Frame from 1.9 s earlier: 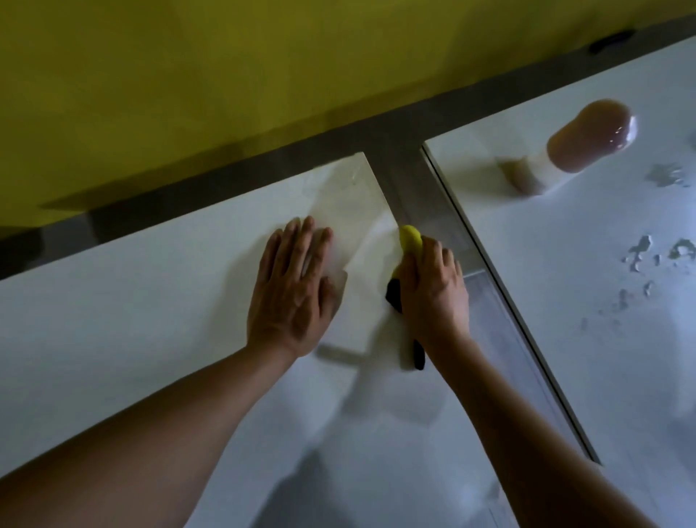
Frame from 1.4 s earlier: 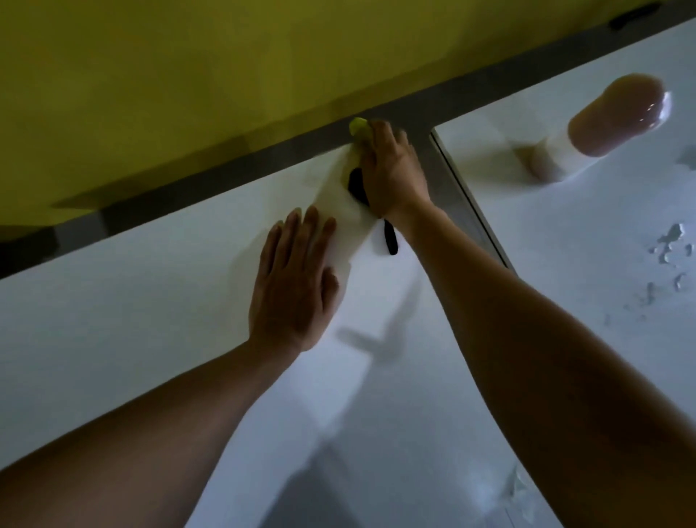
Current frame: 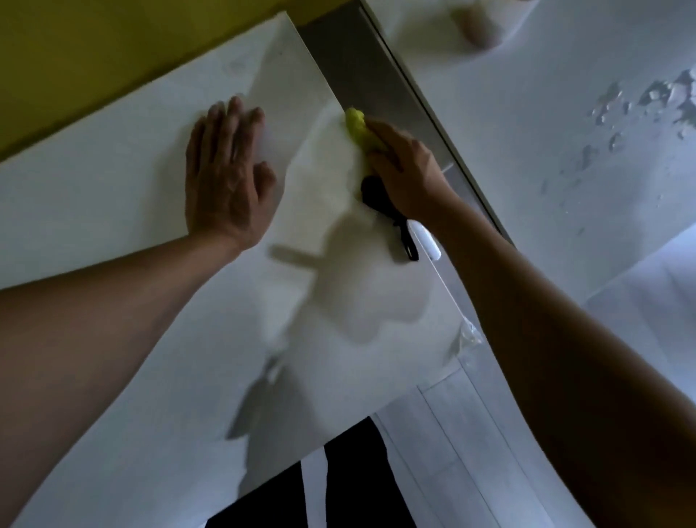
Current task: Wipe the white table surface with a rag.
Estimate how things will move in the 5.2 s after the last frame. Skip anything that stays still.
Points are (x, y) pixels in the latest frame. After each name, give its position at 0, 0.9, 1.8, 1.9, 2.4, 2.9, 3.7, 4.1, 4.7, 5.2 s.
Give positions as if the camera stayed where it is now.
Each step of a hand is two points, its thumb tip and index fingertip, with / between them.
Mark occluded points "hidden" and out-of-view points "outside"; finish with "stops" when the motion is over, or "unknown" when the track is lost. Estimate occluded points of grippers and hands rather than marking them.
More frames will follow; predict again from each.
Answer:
yellow rag with black trim: (361, 134) (378, 169) (428, 329) (398, 360) (455, 350) (350, 429) (393, 395) (357, 412) (257, 476) (342, 418)
left hand: (264, 160)/(251, 105) (264, 165)/(250, 110) (261, 408)/(280, 363) (255, 418)/(274, 370) (255, 415)/(276, 369) (260, 415)/(278, 367) (268, 408)/(289, 363) (266, 409)/(289, 363) (216, 441)/(242, 402) outside/(91, 522)
right hand: (373, 152)/(371, 123) (382, 196)/(392, 163) (381, 362)/(413, 325) (348, 396)/(378, 360) (426, 368)/(474, 354) (327, 447)/(371, 427) (366, 418)/(407, 394) (332, 432)/(377, 413) (229, 502)/(277, 477) (325, 444)/(362, 420)

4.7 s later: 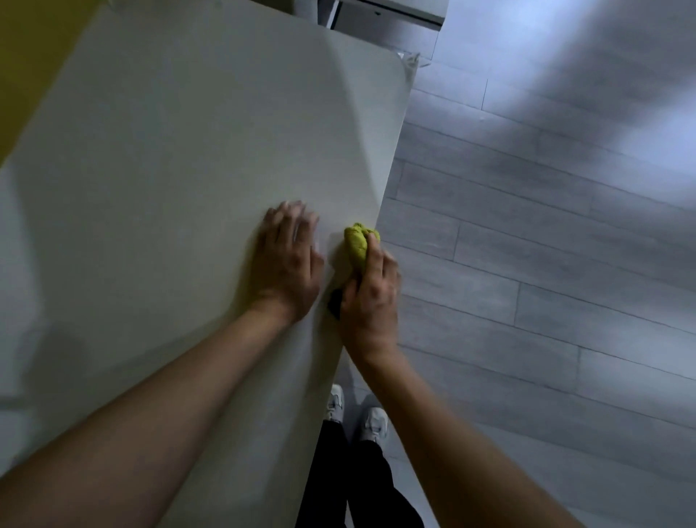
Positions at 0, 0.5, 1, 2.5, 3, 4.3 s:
yellow rag with black trim: (359, 245) (377, 166) (335, 334) (301, 464) (289, 507) outside
left hand: (310, 244)/(307, 221) (273, 438)/(275, 386) (275, 437)/(276, 386) outside outside outside
right hand: (357, 277)/(373, 238) (383, 195)/(391, 159) (335, 369)/(351, 322) (301, 508)/(316, 450) outside/(307, 492) outside

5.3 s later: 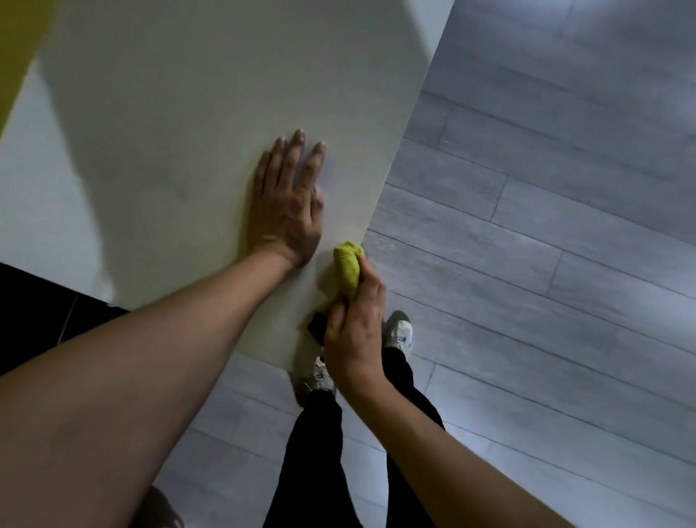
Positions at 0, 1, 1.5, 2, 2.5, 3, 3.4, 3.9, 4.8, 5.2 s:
yellow rag with black trim: (347, 270) (343, 269) (313, 357) (272, 256) (174, 281) (184, 285) (218, 350) (253, 367) (115, 320) (166, 333)
left hand: (314, 187)/(315, 143) (230, 347)/(236, 307) (238, 345)/(238, 302) (290, 377)/(259, 335) (325, 360)/(273, 345) (353, 319)/(315, 331) (336, 297)/(298, 338) (337, 291)/(294, 345) (337, 284)/(307, 323) (263, 270)/(228, 293)
right hand: (343, 307)/(360, 258) (336, 301)/(361, 263) (304, 384)/(323, 348) (286, 271)/(265, 235) (230, 272)/(167, 277) (238, 266)/(184, 292) (215, 340)/(205, 358) (247, 361)/(248, 369) (97, 313)/(101, 315) (150, 318)/(151, 334)

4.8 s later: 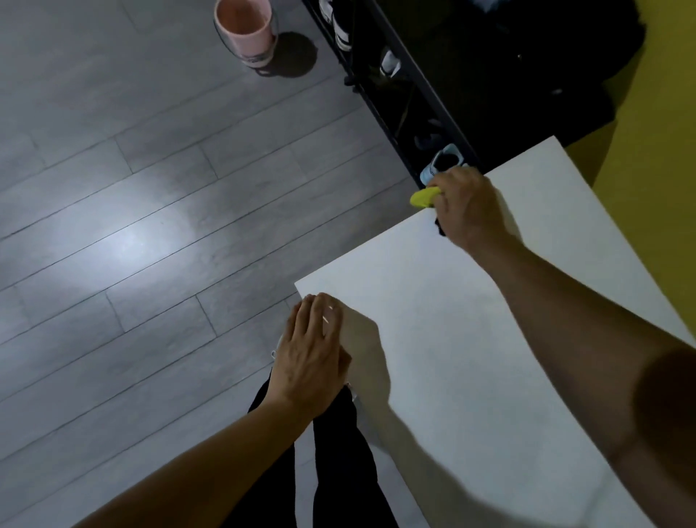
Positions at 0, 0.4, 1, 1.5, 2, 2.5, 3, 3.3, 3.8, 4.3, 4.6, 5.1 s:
yellow rag with black trim: (428, 197) (395, 223) (445, 190) (525, 135) (616, 210) (581, 163) (664, 281) (655, 270) (638, 245) (640, 241) (677, 294) (685, 312)
left hand: (339, 356)/(328, 313) (388, 316)/(391, 276) (458, 254)/(460, 219) (455, 251)/(463, 217) (455, 250)/(461, 217) (455, 250)/(459, 217) (539, 282)/(557, 249) (558, 285)/(574, 251) (553, 282)/(573, 251) (557, 280)/(576, 247) (565, 285)/(577, 248) (560, 285)/(579, 249)
right hand: (441, 194)/(439, 191) (413, 223)/(402, 211) (461, 177)/(450, 179) (547, 125)/(538, 124) (635, 224)/(624, 210) (593, 173)/(590, 163) (678, 301)/(684, 283) (671, 286)/(666, 272) (655, 259)/(645, 248) (654, 258)/(643, 249) outside/(679, 301) (695, 329)/(689, 321)

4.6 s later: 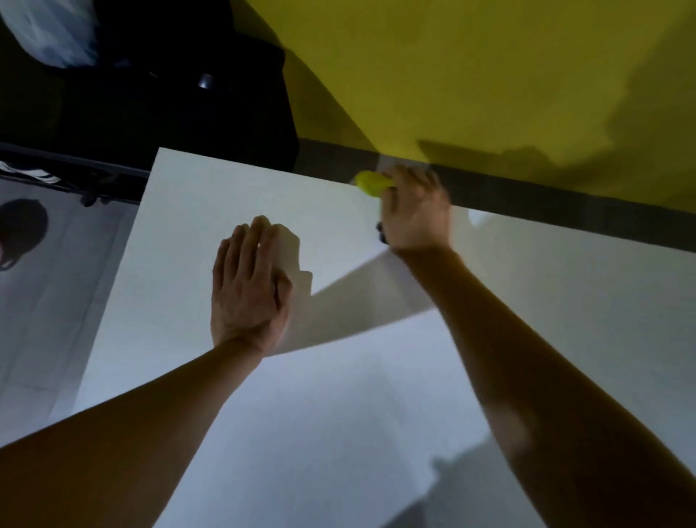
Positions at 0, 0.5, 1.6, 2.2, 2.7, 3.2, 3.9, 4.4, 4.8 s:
yellow rag with black trim: (374, 183) (397, 188) (415, 196) (574, 224) (527, 214) (564, 221) outside (630, 237) outside
left hand: (281, 269)/(267, 225) (280, 271)/(267, 225) (457, 302)/(449, 256) (456, 302)/(448, 255) (461, 300)/(450, 255) (464, 302)/(450, 255) (624, 344)/(616, 294) (662, 347)/(655, 300) (664, 349)/(662, 302)
right hand: (394, 186)/(388, 182) (411, 197)/(412, 189) (423, 200)/(409, 190) (592, 224)/(571, 219) (553, 217)/(532, 209) (585, 234)/(575, 219) outside (648, 235)/(617, 225) outside

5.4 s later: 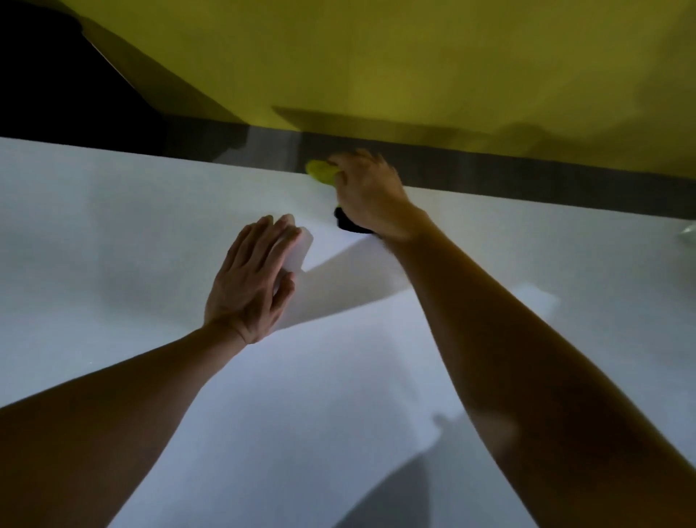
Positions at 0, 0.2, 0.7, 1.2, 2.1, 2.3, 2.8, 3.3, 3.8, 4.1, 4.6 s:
yellow rag with black trim: (325, 173) (435, 185) (307, 169) (511, 193) (498, 208) (456, 189) (598, 201) (502, 192) (604, 205) (607, 204) outside
left hand: (293, 268)/(292, 225) (294, 268)/(293, 224) (294, 266)/(293, 223) (294, 267)/(294, 224) (355, 265)/(356, 233) (438, 289)/(447, 247) (464, 280)/(470, 241) (469, 282)/(470, 242) (505, 284)/(484, 251) (608, 334)/(610, 293) (615, 335)/(620, 290)
right hand: (340, 168)/(331, 162) (443, 176)/(438, 177) (320, 169)/(315, 162) (514, 182)/(516, 197) (486, 242)/(489, 207) (468, 196)/(461, 181) (611, 193)/(592, 200) (524, 187)/(508, 183) (626, 210)/(612, 195) (629, 208)/(622, 185) outside

